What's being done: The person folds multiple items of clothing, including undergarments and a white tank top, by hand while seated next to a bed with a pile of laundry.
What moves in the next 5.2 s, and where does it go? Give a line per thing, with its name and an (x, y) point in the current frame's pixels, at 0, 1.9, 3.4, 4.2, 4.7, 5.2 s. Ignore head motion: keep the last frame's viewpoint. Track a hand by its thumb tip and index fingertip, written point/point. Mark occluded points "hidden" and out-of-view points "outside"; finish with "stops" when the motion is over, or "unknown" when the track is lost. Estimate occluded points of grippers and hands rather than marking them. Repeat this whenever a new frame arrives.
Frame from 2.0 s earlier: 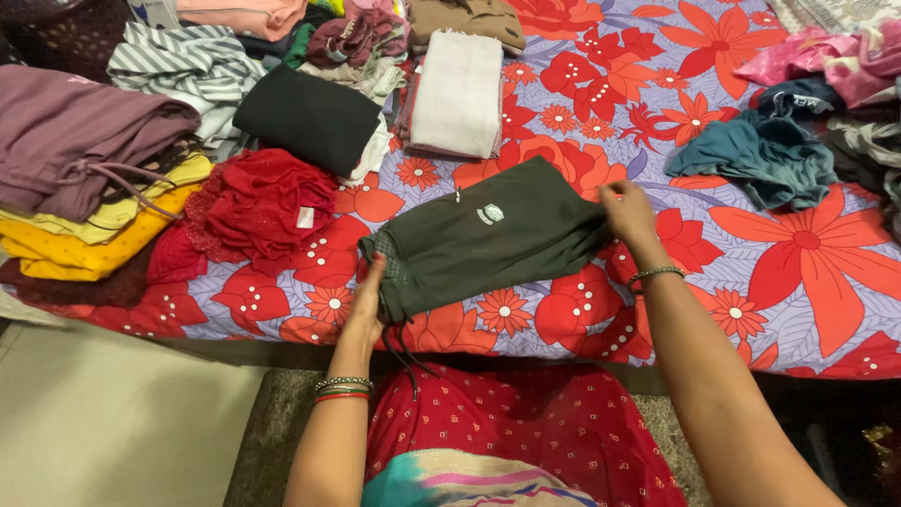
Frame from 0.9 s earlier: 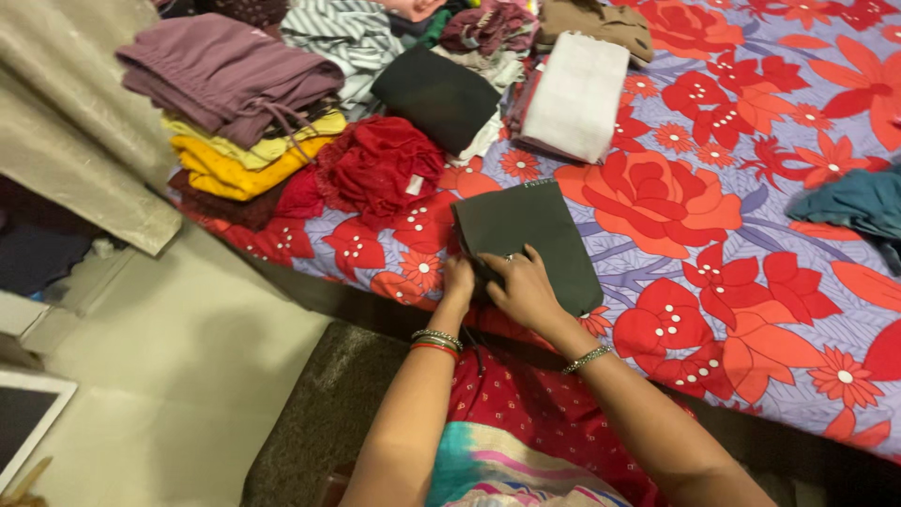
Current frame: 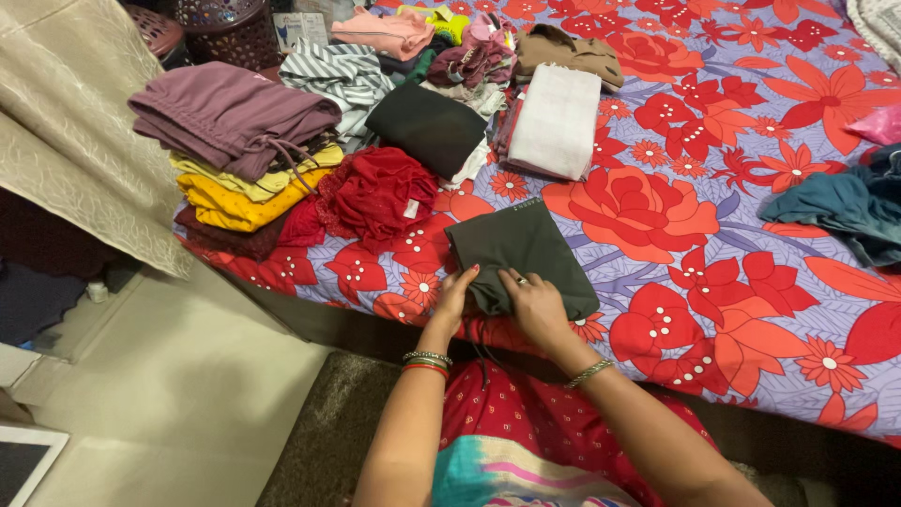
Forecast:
dark green drawstring shorts: (521, 256) outside hidden (411, 44) stops
teal blue underwear shorts: (845, 208) (845, 208) (845, 208) (846, 216) (752, 299) (714, 384)
left hand: (474, 267)/(483, 264) (504, 174)/(506, 173) (663, 301)/(652, 268) (653, 303)/(661, 289) (668, 346)/(675, 337) (622, 368)/(629, 351)
right hand: (517, 299)/(503, 266) outside (676, 297)/(695, 271) (800, 266)/(811, 251) (689, 383)/(686, 376) (639, 446)/(644, 421)

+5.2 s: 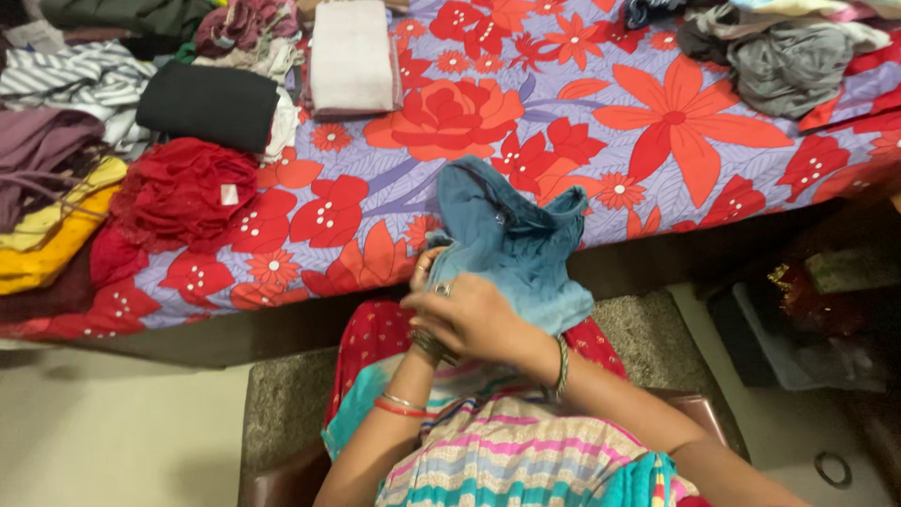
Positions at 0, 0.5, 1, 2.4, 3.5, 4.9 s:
teal blue underwear shorts: (510, 242) (481, 264) (453, 271) (521, 265) (416, 275) (404, 286)
left hand: (437, 260)/(441, 244) (427, 263)/(434, 252) (419, 236)/(437, 244) (474, 333)/(475, 295) (365, 255)/(427, 215) (276, 255)/(323, 246)
right hand: (427, 313)/(422, 291) (478, 217)/(479, 209) (470, 245)/(458, 251) (582, 179)/(551, 192) (437, 308)/(424, 310) (636, 171)/(622, 163)

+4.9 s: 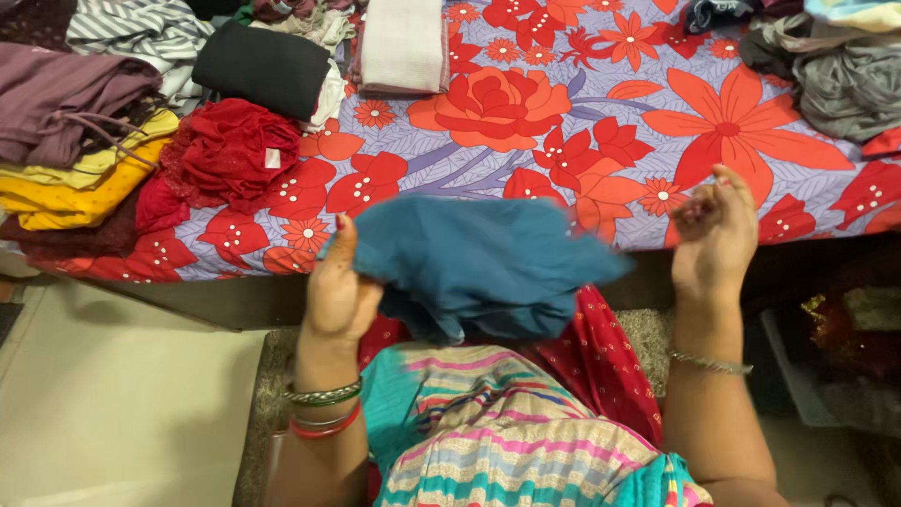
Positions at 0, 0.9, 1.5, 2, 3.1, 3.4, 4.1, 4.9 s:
teal blue underwear shorts: (479, 265) (506, 227) (475, 289) (412, 286) (466, 211) (481, 355) (496, 254) (508, 224)
left hand: (352, 222)/(393, 220) (438, 284)/(448, 225) (386, 196)/(406, 200) (369, 169)/(388, 181) (332, 171)/(310, 167) (281, 376)/(288, 334) (518, 224)/(483, 158) (437, 224)/(434, 161)
right hand: (716, 183)/(701, 174) (662, 77)/(651, 59) (569, 223)/(539, 179) (467, 341)/(453, 314) (584, 137)/(617, 122) (705, 293)/(725, 241) (498, 179)/(481, 164) (588, 238)/(569, 192)

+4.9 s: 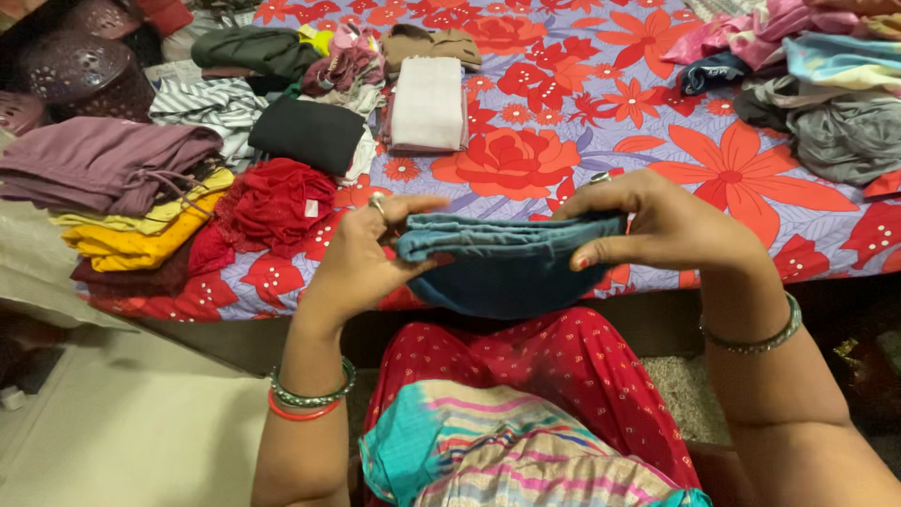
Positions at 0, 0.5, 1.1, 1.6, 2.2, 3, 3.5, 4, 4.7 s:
teal blue underwear shorts: (507, 261) (498, 281) (482, 198) (490, 227) (474, 223) (500, 221) (482, 195) (456, 246) (490, 156)
left hand: (445, 262)/(441, 209) (438, 185)/(431, 185) (442, 254)/(455, 245) (444, 225)/(442, 216) (392, 212)/(376, 198) (379, 209)/(374, 204) (379, 208)/(375, 202) (387, 200)/(364, 183) (378, 196)/(366, 187)
right hand: (577, 270)/(559, 231) (535, 180)/(525, 155) (542, 234)/(537, 226) (512, 203)/(511, 182) (482, 278)/(458, 227) (553, 195)/(526, 198) (533, 172)/(505, 176) (504, 204)/(477, 215) (495, 193)/(496, 198)

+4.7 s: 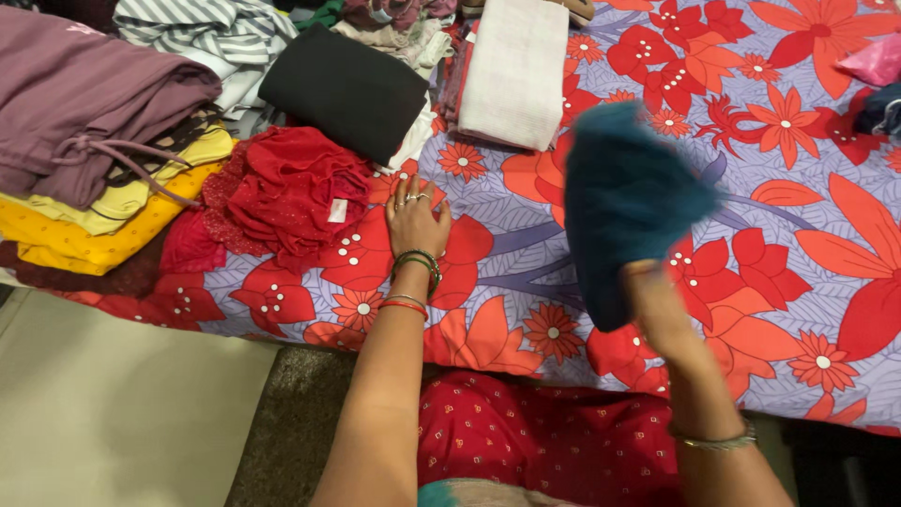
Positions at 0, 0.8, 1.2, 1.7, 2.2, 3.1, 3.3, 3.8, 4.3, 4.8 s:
teal blue underwear shorts: (626, 204) (522, 274) (526, 273) (544, 270) (525, 275) (551, 262) (582, 275) (564, 274) stops
right hand: (625, 266)/(612, 259) (461, 325)/(487, 265) (466, 318)/(482, 261) (509, 293)/(505, 274) (466, 327)/(477, 282) (544, 265)/(546, 251) (602, 293)/(616, 274) (533, 267)/(560, 219) (572, 267)/(614, 226) (572, 284)/(614, 243)

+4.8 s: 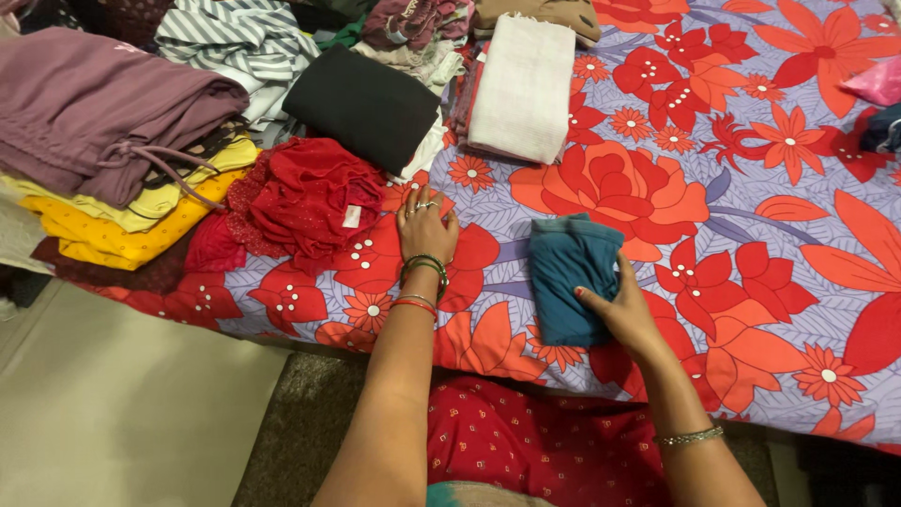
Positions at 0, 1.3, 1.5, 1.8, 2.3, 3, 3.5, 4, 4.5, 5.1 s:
teal blue underwear shorts: (574, 279) (379, 35) (375, 86) (365, 83) (380, 94) stops
left hand: (451, 213)/(438, 194) (458, 215)/(445, 196) (456, 222)/(445, 195) (456, 217)/(441, 197) (457, 214)/(445, 197) (668, 322)/(653, 273) (712, 375)/(725, 339) (709, 373)/(727, 340) (681, 453)/(690, 430) outside
right hand: (577, 290)/(618, 251) (385, 103)/(371, 32) (343, 137)/(343, 72) (351, 150)/(347, 80) (694, 350)/(736, 312) (707, 365)/(755, 329) outside (728, 381)/(722, 369) outside outside

